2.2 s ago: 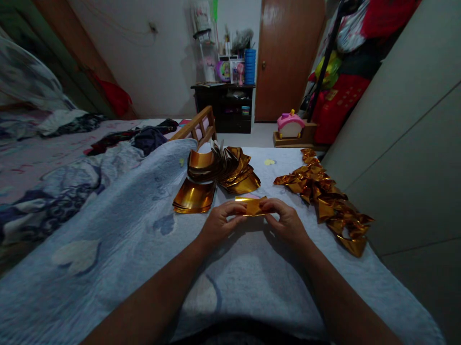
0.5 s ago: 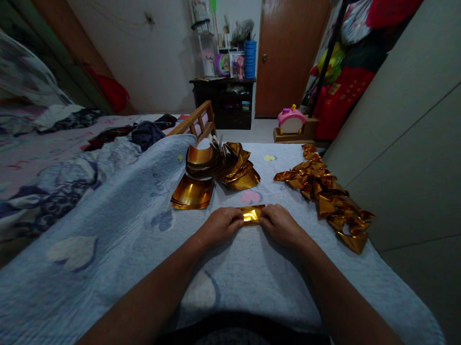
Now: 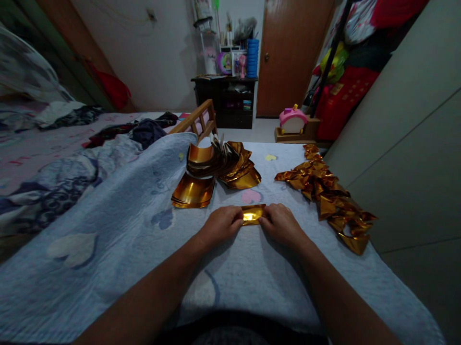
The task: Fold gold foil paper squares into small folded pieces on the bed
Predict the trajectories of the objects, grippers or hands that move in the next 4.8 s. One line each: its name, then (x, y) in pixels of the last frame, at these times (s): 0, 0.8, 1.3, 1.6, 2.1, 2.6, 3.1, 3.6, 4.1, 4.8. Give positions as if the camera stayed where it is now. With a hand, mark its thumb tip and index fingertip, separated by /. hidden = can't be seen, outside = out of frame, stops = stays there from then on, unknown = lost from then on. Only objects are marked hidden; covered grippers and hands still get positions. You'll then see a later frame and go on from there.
right hand: (262, 217)/(263, 221) (263, 217)/(264, 220) (263, 217)/(265, 220) (262, 216)/(263, 217) (255, 217)/(253, 220) (246, 219)/(253, 217) (266, 217)/(272, 209) (273, 216)/(269, 215) (260, 220)/(257, 222) (258, 219)/(257, 205)

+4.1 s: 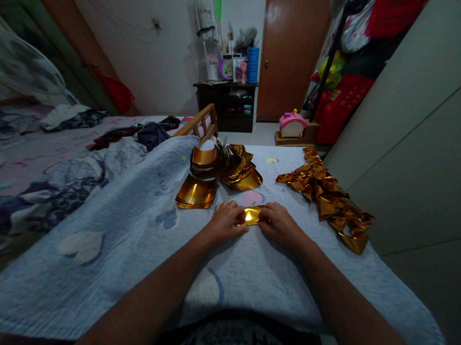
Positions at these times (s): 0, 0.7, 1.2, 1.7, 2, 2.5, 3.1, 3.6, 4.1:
gold foil paper square: (252, 216) (254, 215) (255, 216) (254, 214) (257, 208) (257, 203) (257, 204) (255, 208) (256, 212)
left hand: (247, 228)/(244, 221) (244, 222)/(246, 222) (245, 226)/(246, 224) (241, 215)/(241, 213) (250, 222)/(252, 217) (261, 233)/(260, 203) (243, 210)/(252, 204) (246, 205)/(245, 200) (247, 207)/(250, 207)
right hand: (262, 221)/(259, 223) (260, 219)/(259, 206) (267, 215)/(265, 216) (264, 222)/(262, 221) (264, 214)/(264, 217) (256, 221)/(253, 207) (264, 209)/(267, 198) (267, 206)/(266, 207) (269, 203)/(273, 201)

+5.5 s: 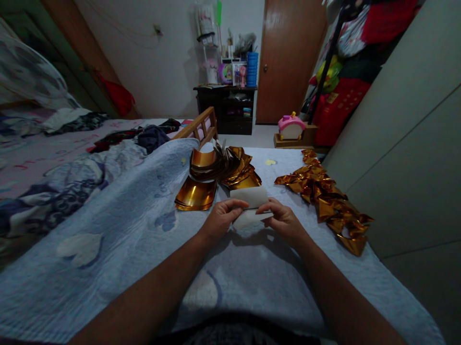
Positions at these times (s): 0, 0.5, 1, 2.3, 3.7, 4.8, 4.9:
left hand: (247, 210)/(247, 207) (250, 215)/(247, 203) (248, 212)/(248, 205) (249, 215)/(250, 210) (250, 215)/(244, 212) (250, 213)/(239, 192) (250, 213)/(244, 196)
right hand: (260, 219)/(257, 216) (257, 227)/(254, 218) (258, 219)/(256, 220) (261, 210)/(264, 197) (261, 212)/(260, 211) stops

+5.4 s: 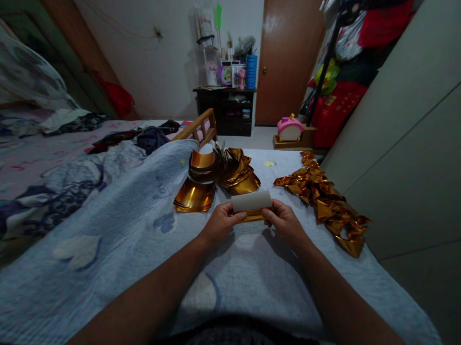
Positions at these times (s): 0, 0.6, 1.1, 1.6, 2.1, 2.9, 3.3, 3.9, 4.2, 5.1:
gold foil paper square: (251, 206) (251, 207) (251, 208) (250, 209) (250, 212) (250, 215) (251, 218) stops
left hand: (251, 215)/(251, 207) (250, 215)/(251, 209) (249, 215)/(251, 209) (248, 216)/(249, 210) (246, 219)/(247, 213) (242, 220)/(240, 203) (244, 221)/(248, 222) (245, 222)/(246, 219) stops
right hand: (261, 211)/(260, 211) (260, 212)/(256, 208) (260, 212)/(256, 208) (260, 213)/(255, 211) (260, 216)/(259, 216) (261, 218)/(262, 210) (259, 218)/(256, 220) (251, 222)/(256, 220) (252, 221)/(256, 218) (269, 219)/(269, 214)

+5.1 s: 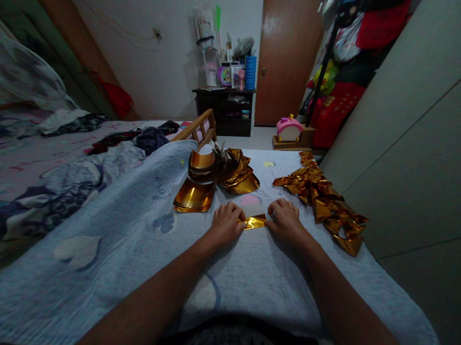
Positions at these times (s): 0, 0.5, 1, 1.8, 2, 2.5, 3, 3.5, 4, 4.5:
left hand: (244, 224)/(243, 220) (248, 225)/(244, 220) (248, 226)/(244, 221) (236, 229)/(237, 223) (236, 229)/(237, 223) (235, 229)/(238, 223) (247, 234)/(245, 222) (243, 216)/(246, 216) (238, 213)/(242, 214) (234, 208)/(240, 209)
right hand: (268, 219)/(268, 214) (255, 222)/(252, 223) (255, 221)/(251, 223) (244, 224)/(252, 222) (246, 224)/(252, 220) (269, 221)/(270, 221) (261, 226)/(258, 224) (261, 218)/(257, 217) (263, 215)/(260, 215) (255, 220)/(252, 223)

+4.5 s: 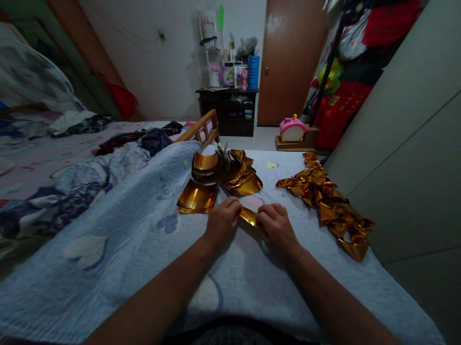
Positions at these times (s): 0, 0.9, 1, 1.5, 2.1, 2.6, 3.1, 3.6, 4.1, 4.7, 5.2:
left hand: (237, 210)/(243, 211) (245, 230)/(252, 232) (245, 235)/(252, 230) (249, 231)/(250, 232) (251, 229)/(249, 230) (252, 227)/(249, 229) stops
right hand: (258, 221)/(255, 225) (254, 233)/(254, 236) (254, 233)/(255, 236) (260, 230)/(256, 233) (258, 227)/(258, 231) (258, 226)/(259, 230) (258, 225)/(259, 230) (259, 224)/(259, 229) (258, 225)/(259, 226) (254, 225)/(258, 222) (259, 226)/(256, 218)

